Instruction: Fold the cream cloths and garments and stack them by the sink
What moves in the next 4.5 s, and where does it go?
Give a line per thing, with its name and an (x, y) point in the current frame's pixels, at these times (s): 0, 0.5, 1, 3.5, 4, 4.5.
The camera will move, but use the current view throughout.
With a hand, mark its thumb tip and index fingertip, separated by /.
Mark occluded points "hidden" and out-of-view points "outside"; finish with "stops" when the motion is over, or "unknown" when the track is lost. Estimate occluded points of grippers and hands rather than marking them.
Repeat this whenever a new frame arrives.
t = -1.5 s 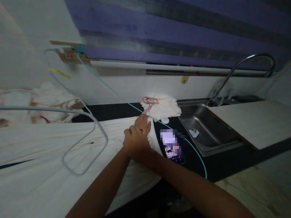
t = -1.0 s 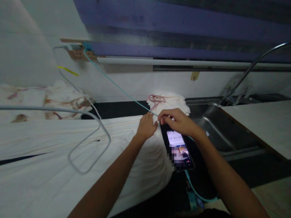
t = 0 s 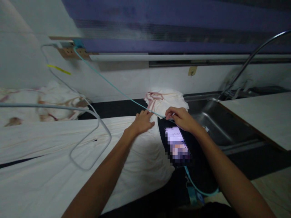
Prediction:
long cream garment: (89, 162) (90, 164) (89, 164) (91, 170) stops
left hand: (154, 122)/(155, 114) (155, 124)/(149, 122) (157, 117)/(157, 111) (166, 170)/(165, 174) (166, 171)/(163, 172) (170, 179)/(171, 174)
right hand: (174, 118)/(166, 118) (171, 122)/(163, 123) (163, 133)/(160, 138) (166, 133)/(163, 137) (164, 135)/(162, 136) (161, 138)/(156, 136)

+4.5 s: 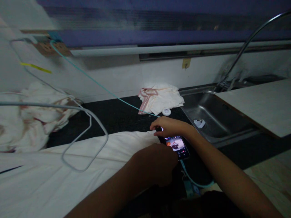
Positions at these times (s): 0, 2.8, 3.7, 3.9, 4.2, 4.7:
long cream garment: (82, 173) (80, 176) (34, 209) (27, 215) outside outside
right hand: (156, 135)/(151, 133) (160, 132)/(158, 133) (148, 135)/(143, 134) (138, 146)/(133, 145) (144, 147)/(145, 162) (140, 154)/(139, 153)

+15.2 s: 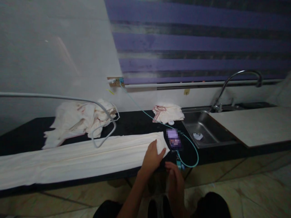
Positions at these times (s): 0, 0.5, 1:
left hand: (163, 148)/(157, 140) (173, 153)/(165, 143) (140, 139)/(140, 133)

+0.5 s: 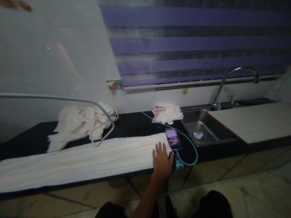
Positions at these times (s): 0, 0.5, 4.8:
long cream garment: (84, 162) (84, 162) (65, 170)
left hand: (173, 152)/(165, 144) (139, 139)/(139, 134) (139, 137)/(148, 133)

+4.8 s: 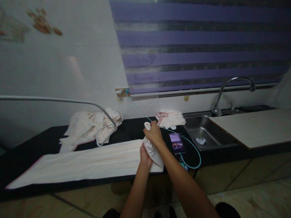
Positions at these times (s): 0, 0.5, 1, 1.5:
long cream garment: (91, 162) (94, 161) (102, 159) (102, 159)
left hand: (146, 140)/(154, 136) (131, 180)/(138, 173) (129, 178)/(128, 170) (144, 137)/(143, 131)
right hand: (146, 130)/(150, 125) (132, 146)/(138, 138) (138, 156)/(140, 148) (146, 155)/(147, 147)

